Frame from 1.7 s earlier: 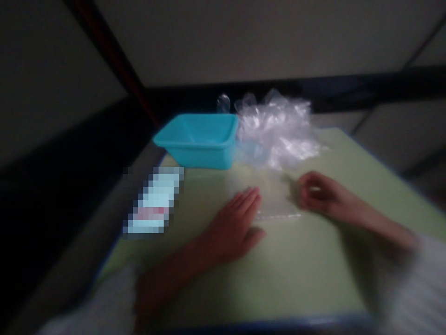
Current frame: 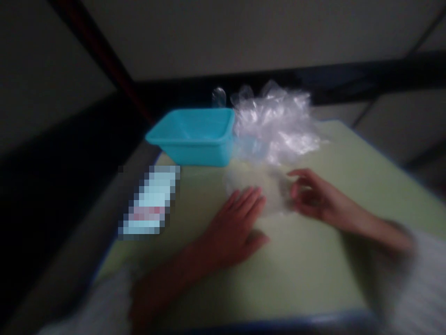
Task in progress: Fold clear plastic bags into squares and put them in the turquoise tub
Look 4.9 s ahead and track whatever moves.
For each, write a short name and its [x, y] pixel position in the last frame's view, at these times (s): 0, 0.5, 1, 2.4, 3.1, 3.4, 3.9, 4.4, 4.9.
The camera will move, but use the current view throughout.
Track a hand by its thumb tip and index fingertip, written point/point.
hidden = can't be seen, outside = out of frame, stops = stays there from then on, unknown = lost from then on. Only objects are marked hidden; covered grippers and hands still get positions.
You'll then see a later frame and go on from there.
left hand: [267, 239]/[266, 201] [270, 243]/[273, 208] [278, 265]/[278, 216] [252, 214]/[245, 186] [252, 213]/[244, 184] [247, 202]/[244, 179] [251, 209]/[244, 181] [250, 210]/[242, 181] [252, 204]/[248, 178]
right hand: [296, 207]/[290, 181] [291, 205]/[285, 190] [292, 205]/[291, 192] [271, 214]/[266, 183] [272, 215]/[268, 181] [274, 208]/[269, 176] unknown

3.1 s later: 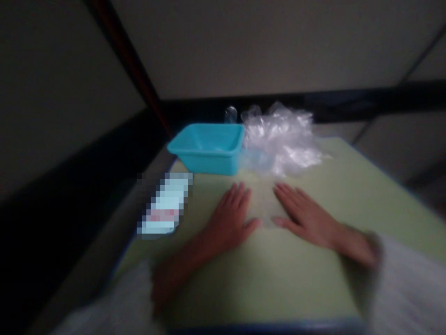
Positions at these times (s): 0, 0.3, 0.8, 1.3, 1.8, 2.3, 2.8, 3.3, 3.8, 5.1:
left hand: [258, 220]/[251, 192] [253, 210]/[251, 188] [256, 217]/[250, 190] [256, 218]/[248, 190] [259, 212]/[255, 187] [254, 215]/[254, 191] [256, 218]/[252, 192] [252, 210]/[248, 188] [249, 226]/[247, 221] [252, 232]/[247, 225]

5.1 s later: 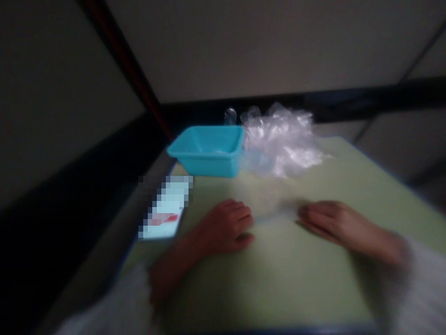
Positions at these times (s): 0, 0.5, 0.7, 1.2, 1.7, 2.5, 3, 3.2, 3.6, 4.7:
clear plastic bag: [268, 203] [274, 203] [279, 216] [278, 229] [280, 227] [270, 227] [274, 229] [277, 229] stops
left hand: [253, 235]/[249, 227] [245, 213]/[249, 217] [247, 215]/[246, 220] [246, 206]/[242, 210] [248, 243]/[247, 197] [228, 192]/[227, 181] [233, 194]/[235, 190] [247, 206]/[253, 205] [275, 249]/[265, 205] [266, 217]/[269, 216]
right hand: [304, 225]/[305, 228] [314, 211]/[306, 212] [320, 210]/[319, 216] [298, 200]/[304, 206] [297, 199]/[304, 203] [302, 245]/[274, 195] [305, 252]/[282, 200] [292, 244]/[276, 198] [291, 248]/[278, 198] [317, 256]/[323, 265]

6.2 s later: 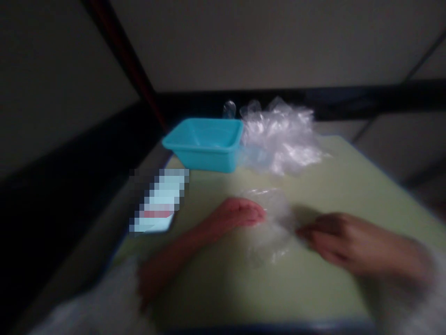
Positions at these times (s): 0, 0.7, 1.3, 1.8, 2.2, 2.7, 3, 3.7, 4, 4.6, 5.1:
clear plastic bag: [268, 224] [263, 214] [264, 203] [264, 204] [263, 204] [263, 205] [263, 205] [264, 205] [267, 207] [266, 206] [264, 204]
left hand: [262, 214]/[266, 216] [251, 208]/[251, 213] [238, 202]/[238, 196] [238, 206]/[239, 191] [237, 207]/[239, 192] [239, 214]/[241, 191] [236, 220]/[245, 189] [258, 214]/[259, 195] [282, 228]/[273, 199] [267, 227]/[264, 199] [256, 229]/[251, 192]

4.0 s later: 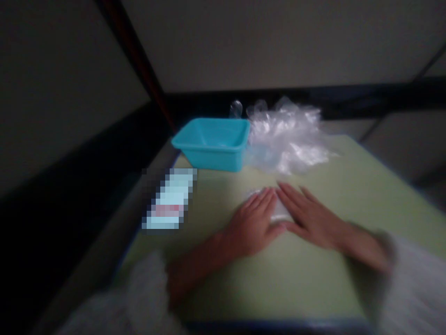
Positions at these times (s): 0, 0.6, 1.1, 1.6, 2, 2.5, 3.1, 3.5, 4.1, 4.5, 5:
left hand: [289, 227]/[279, 198] [274, 225]/[270, 198] [263, 227]/[257, 191] [252, 223]/[256, 188] [252, 224]/[264, 196] [260, 227]/[267, 206] [270, 239]/[279, 214] [272, 244]/[281, 216] [274, 246]/[282, 217] [274, 248]/[281, 217] [259, 231]/[275, 207]
right hand: [281, 227]/[277, 190] [281, 226]/[275, 191] [289, 211]/[284, 183] [304, 192]/[295, 180] [306, 190]/[299, 179] [304, 190]/[299, 180] [302, 189]/[299, 180] [301, 186]/[301, 182] [299, 193]/[292, 190] [293, 209]/[280, 193] [297, 197]/[288, 188]

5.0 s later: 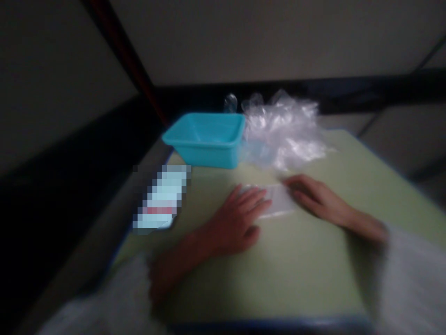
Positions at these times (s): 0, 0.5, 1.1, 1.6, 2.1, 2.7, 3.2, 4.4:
clear plastic bag: [270, 200] [269, 202] [255, 208] stops
left hand: [255, 229]/[271, 204] [242, 222]/[266, 199] [229, 197]/[243, 181] [264, 230]/[272, 205] [267, 232]/[272, 203] [267, 232]/[271, 203] [267, 231]/[270, 201] [250, 201]/[249, 180]
right hand: [294, 194]/[285, 185] [298, 192]/[290, 187] [294, 224]/[286, 225] [297, 235]/[285, 236] [294, 238]/[281, 236] [295, 239]/[279, 234] [292, 240]/[278, 236] [284, 245]/[277, 241]

